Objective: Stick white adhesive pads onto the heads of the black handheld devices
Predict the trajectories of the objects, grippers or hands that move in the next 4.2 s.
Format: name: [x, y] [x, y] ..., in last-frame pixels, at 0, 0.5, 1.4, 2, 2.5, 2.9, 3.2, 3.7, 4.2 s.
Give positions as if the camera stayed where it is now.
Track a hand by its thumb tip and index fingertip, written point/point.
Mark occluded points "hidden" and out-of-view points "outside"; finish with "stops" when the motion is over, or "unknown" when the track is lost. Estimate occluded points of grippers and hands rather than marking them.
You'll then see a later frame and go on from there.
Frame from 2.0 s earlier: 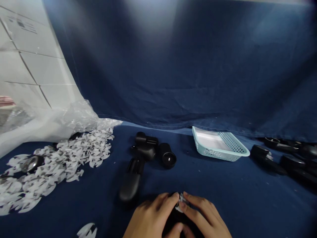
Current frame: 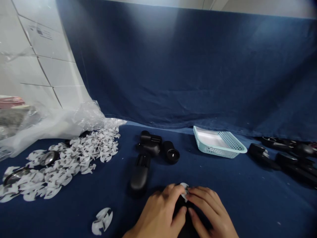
black handheld device: [184, 213] [189, 213] stops
white adhesive pad: [185, 192] [189, 195] [189, 195] [186, 194] [190, 196] [190, 196] [191, 196] [192, 198] [192, 199]
left hand: [179, 209]/[186, 190] [180, 213]/[189, 193] [180, 211]/[188, 189] [180, 216]/[187, 184] [183, 217]/[190, 196] [183, 218]/[193, 193] stops
right hand: [194, 208]/[187, 199] [197, 202]/[193, 191] [192, 204]/[191, 194] [197, 204]/[191, 199] [198, 205]/[193, 203] [195, 204]/[193, 204] [195, 206]/[192, 203] [195, 205]/[195, 188] [195, 206]/[194, 190]

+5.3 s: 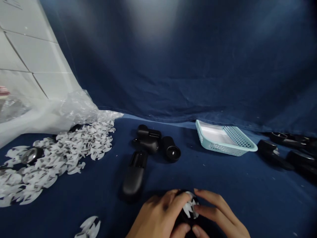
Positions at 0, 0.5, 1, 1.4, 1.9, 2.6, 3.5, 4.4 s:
black handheld device: [188, 221] [190, 221] [190, 221] [196, 224] [196, 227] [195, 226] [196, 228] [197, 231]
white adhesive pad: [191, 206] [190, 204] [191, 203] [196, 206] [204, 210] [197, 207] [196, 209] [196, 212]
left hand: [176, 224]/[191, 197] [175, 222]/[190, 201] [174, 222]/[189, 198] [182, 228]/[195, 202] [184, 233]/[192, 202] [180, 233]/[190, 201] [184, 230]/[196, 209] [185, 235]/[194, 207]

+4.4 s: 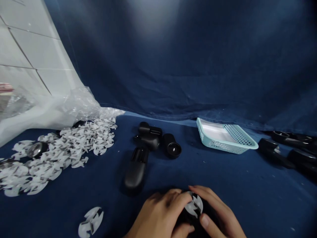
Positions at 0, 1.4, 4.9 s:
right hand: [200, 217]/[194, 191] [198, 215]/[193, 199] unknown

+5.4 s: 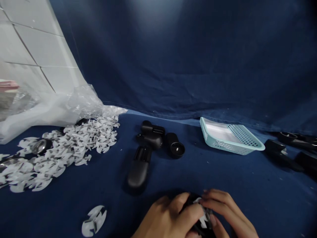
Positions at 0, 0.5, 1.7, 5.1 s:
black handheld device: [203, 228] [202, 227] [215, 215] [213, 229]
white adhesive pad: [202, 213] [200, 210] [200, 195] [197, 206]
left hand: [195, 231]/[200, 209] [189, 231]/[199, 206] [190, 212]/[200, 196] [178, 210]/[200, 206]

